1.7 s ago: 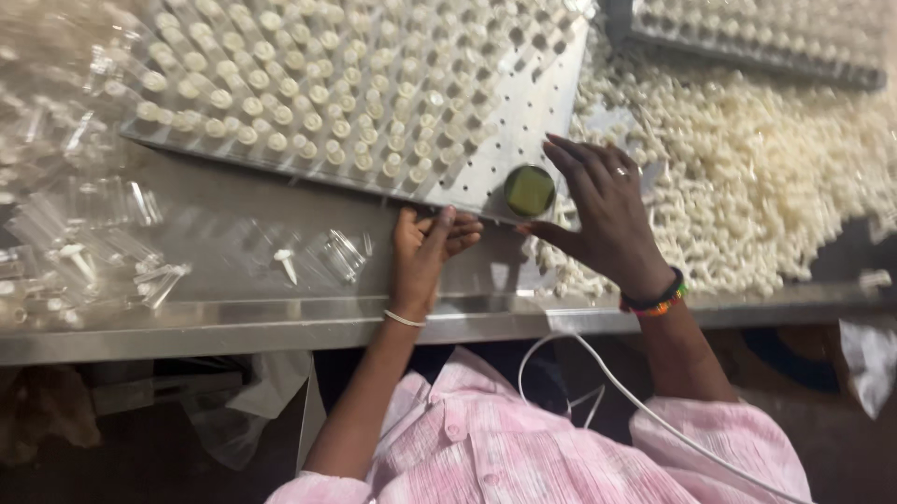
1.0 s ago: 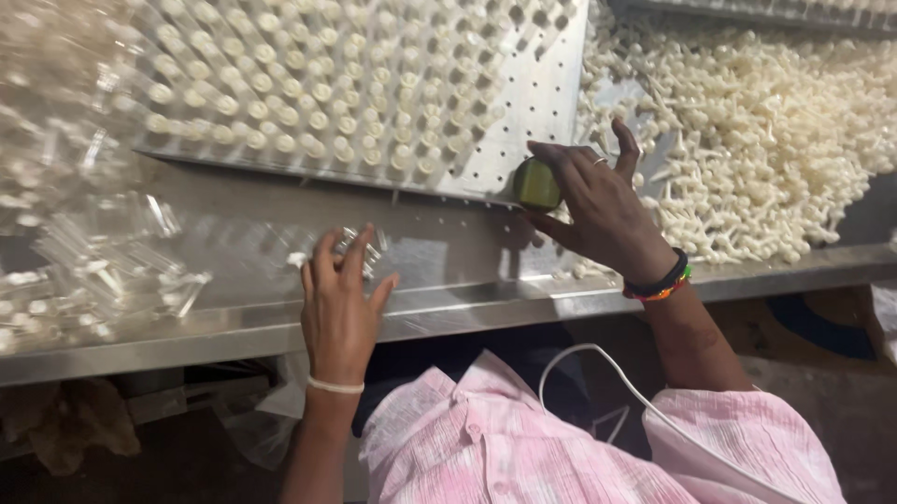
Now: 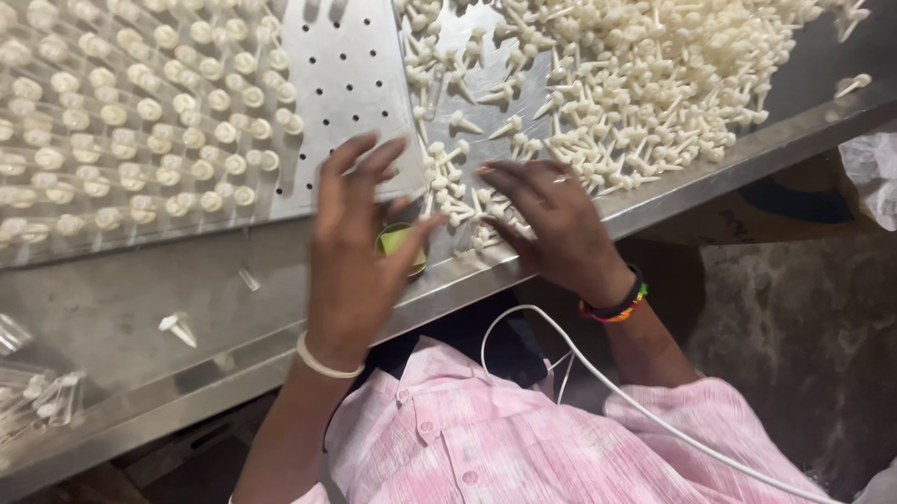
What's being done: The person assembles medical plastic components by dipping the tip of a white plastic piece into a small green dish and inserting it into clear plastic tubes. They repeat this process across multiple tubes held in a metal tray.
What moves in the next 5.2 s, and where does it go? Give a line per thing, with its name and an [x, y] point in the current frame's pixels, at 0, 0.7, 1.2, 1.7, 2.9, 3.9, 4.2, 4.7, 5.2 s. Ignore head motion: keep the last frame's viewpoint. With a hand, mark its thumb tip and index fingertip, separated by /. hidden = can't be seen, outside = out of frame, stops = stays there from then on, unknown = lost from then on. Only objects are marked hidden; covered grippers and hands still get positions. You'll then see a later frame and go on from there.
small bunch of clear tubes: [330, 235] [490, 117] [490, 117] [490, 117] hidden hidden hidden hidden hidden
handful of clear tubes: hidden outside outside outside [445, 49] hidden hidden hidden hidden
few white plastic pieces: hidden hidden hidden hidden hidden [476, 206] [374, 334] [366, 343] [360, 353]
clear plastic tube: hidden hidden hidden hidden hidden hidden hidden [500, 168] [412, 279]
left hand: [446, 218]/[408, 144] outside outside outside [498, 60]/[490, 23] [456, 189]/[490, 171] [353, 299]/[386, 296] [352, 318]/[366, 286] [365, 323]/[372, 303]
right hand: [483, 235]/[477, 188] [575, 205]/[578, 204] [571, 189]/[579, 183] [572, 178]/[571, 173] [571, 189]/[579, 186] [592, 177]/[597, 176] [537, 157]/[538, 143] [497, 168]/[507, 151] [424, 291]/[415, 272]

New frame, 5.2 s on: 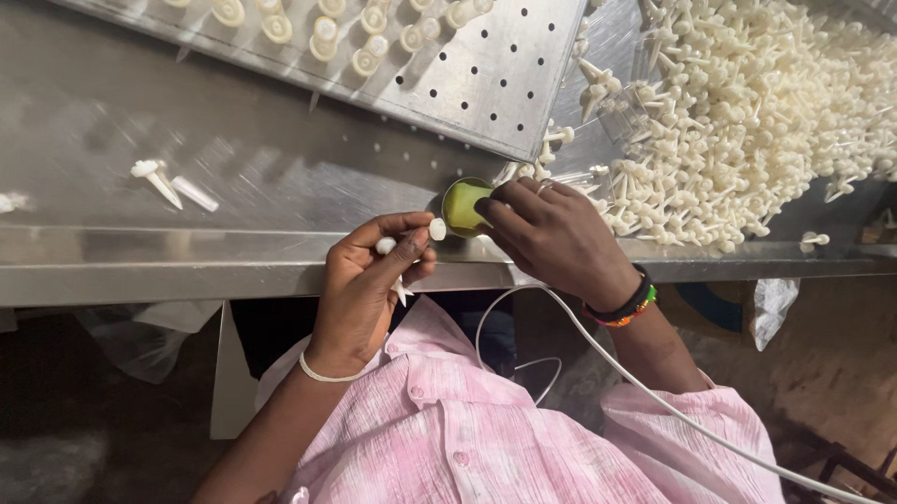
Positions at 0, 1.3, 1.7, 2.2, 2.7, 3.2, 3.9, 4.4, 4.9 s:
few white plastic pieces: [394, 266] [401, 259] [395, 281] [408, 285] [419, 311] [406, 263] [413, 260] hidden hidden
clear plastic tube: [479, 213] outside hidden hidden hidden hidden hidden hidden hidden
clear plastic tube: hidden hidden [618, 129] [486, 218] [472, 236] [455, 129] hidden hidden hidden
clear plastic tube: hidden hidden hidden hidden hidden hidden [645, 112] [487, 216] [492, 236]
left hand: [418, 237]/[428, 218] [409, 244]/[397, 207] [396, 222]/[418, 201] [416, 227]/[432, 200] [433, 247]/[448, 239] [395, 228]/[404, 202] [413, 228]/[427, 210] [417, 230]/[434, 206] [437, 246]/[452, 237]
right hand: [485, 231]/[487, 208] [549, 18]/outside [600, 130]/[613, 115] [494, 231]/[489, 207] [495, 236]/[496, 222] [476, 148]/[474, 132] [631, 109]/[648, 98] [501, 231]/[491, 207] [509, 239]/[525, 217]

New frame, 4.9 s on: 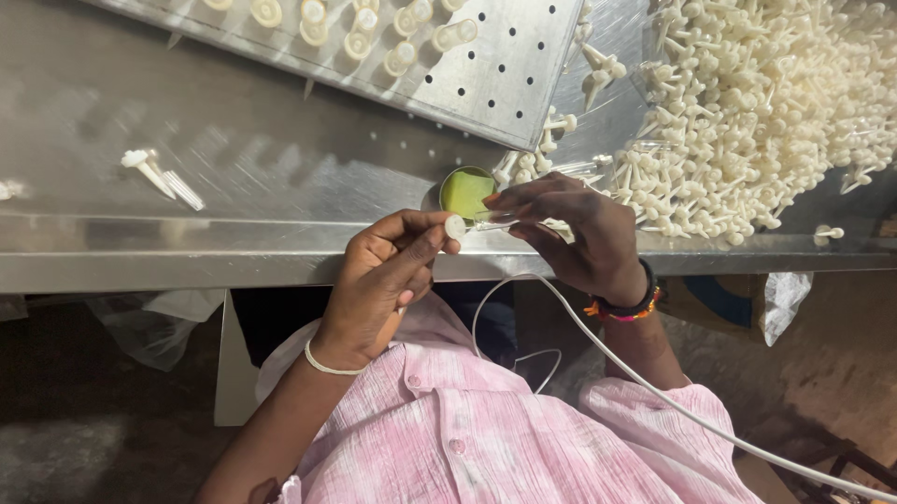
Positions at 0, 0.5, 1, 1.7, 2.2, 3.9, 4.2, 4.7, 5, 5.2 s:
few white plastic pieces: hidden hidden [407, 259] [415, 211] [425, 197] hidden hidden hidden hidden hidden
white plastic spike piece: [144, 169] [144, 169] [144, 169] [144, 169] [144, 169] [283, 183] [348, 161] [418, 184] [443, 213] [452, 216]
clear plastic tube: [488, 224] [474, 225] [488, 107] hidden hidden hidden hidden hidden hidden hidden
clear plastic tube: hidden hidden hidden [668, 112] [524, 202] hidden hidden hidden hidden hidden
clear plastic tube: hidden hidden hidden hidden hidden hidden [664, 87] [487, 194] [489, 211] [471, 213]
left hand: [433, 234]/[448, 225] [442, 231]/[456, 221] [400, 206]/[399, 168] [425, 225]/[422, 197] [422, 212]/[421, 188] [288, 190]/[255, 150] [349, 181]/[343, 149] [398, 199]/[408, 173] [416, 217]/[433, 206] [422, 220]/[440, 210]
right hand: [505, 228]/[521, 205] [492, 229]/[504, 217] [503, 129]/[504, 110] [639, 91]/[656, 92] [533, 204]/[551, 163] outside [650, 86]/[670, 74] [498, 212]/[494, 191] [518, 220]/[512, 200] [505, 226]/[489, 206]

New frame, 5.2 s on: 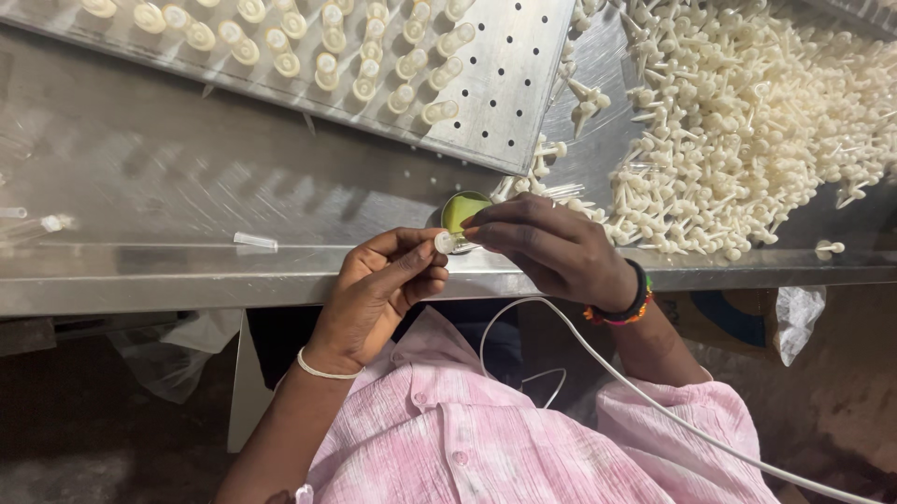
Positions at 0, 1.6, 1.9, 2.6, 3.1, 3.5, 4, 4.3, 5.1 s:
white plastic spike piece: hidden [358, 193] [370, 204] [427, 228] [435, 246] [435, 233] hidden hidden hidden
clear plastic tube: hidden hidden [645, 81] [486, 231] [457, 246] [463, 225] hidden hidden hidden
left hand: [421, 248]/[438, 239] [356, 198]/[336, 200] [361, 217]/[364, 189] [407, 236]/[422, 219] [419, 249]/[434, 238] [423, 251]/[431, 223] [335, 397]/[334, 389] [338, 415]/[339, 407] [348, 429]/[349, 421]

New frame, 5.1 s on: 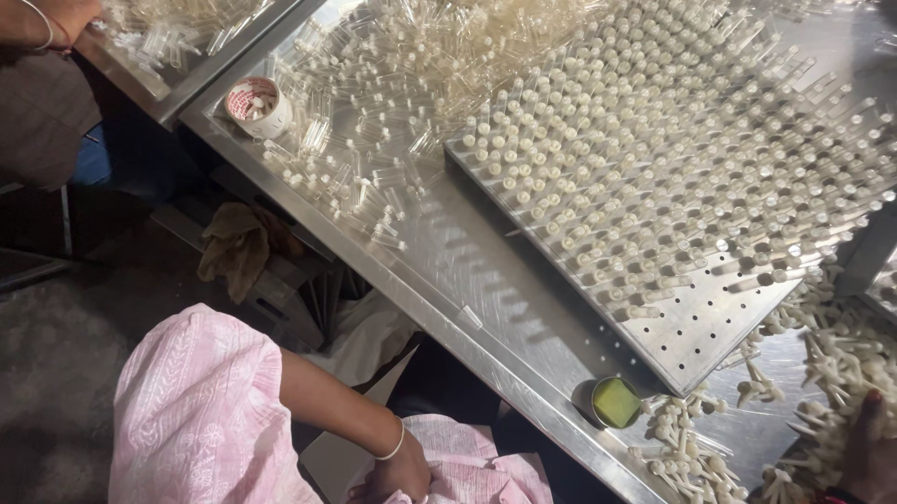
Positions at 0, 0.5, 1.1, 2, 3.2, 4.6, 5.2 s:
handful of clear tubes: hidden hidden [395, 146] [412, 137] [818, 440] [739, 431] [739, 431]
handful of white plastic pieces: hidden hidden hidden hidden outside [604, 379] [563, 378]
clear plastic tube: hidden hidden hidden hidden hidden [825, 433] [715, 442]
left hand: outside [365, 498]/[369, 495] [437, 199]/[427, 148] [427, 159]/[425, 117] [825, 457]/[871, 469] [624, 362]/[631, 367] [583, 357]/[598, 361]
right hand: [800, 373]/[819, 369] [793, 375]/[809, 376] [866, 406]/[852, 405] [896, 430]/[869, 431] outside [815, 421]/[830, 422] [709, 437]/[728, 431]

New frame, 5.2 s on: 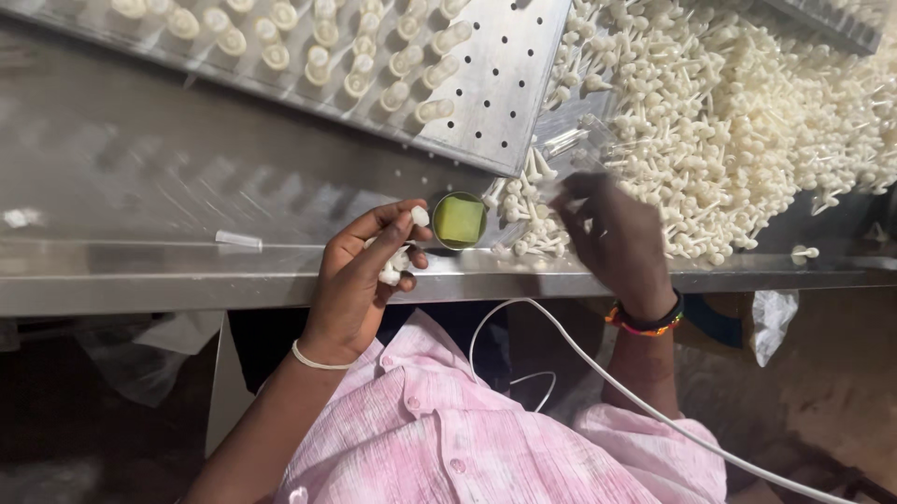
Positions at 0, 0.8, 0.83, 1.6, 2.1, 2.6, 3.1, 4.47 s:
handful of white plastic pieces: [397, 262] [390, 286] [389, 286] [394, 255] [392, 252] [370, 260] [394, 276] [380, 276]
clear plastic tube: [563, 207] [452, 251] [450, 251] hidden hidden hidden hidden hidden
clear plastic tube: hidden hidden hidden hidden [567, 152] [488, 230] [477, 243] hidden
left hand: [401, 225]/[420, 210] [423, 265]/[436, 250] [426, 267]/[438, 251] [383, 232]/[407, 213] [378, 222]/[411, 221] [365, 221]/[373, 224] [414, 252]/[427, 239] [371, 238]/[402, 234]
right hand: [557, 205]/[570, 188] [468, 263]/[466, 242] [465, 265]/[463, 242] unknown

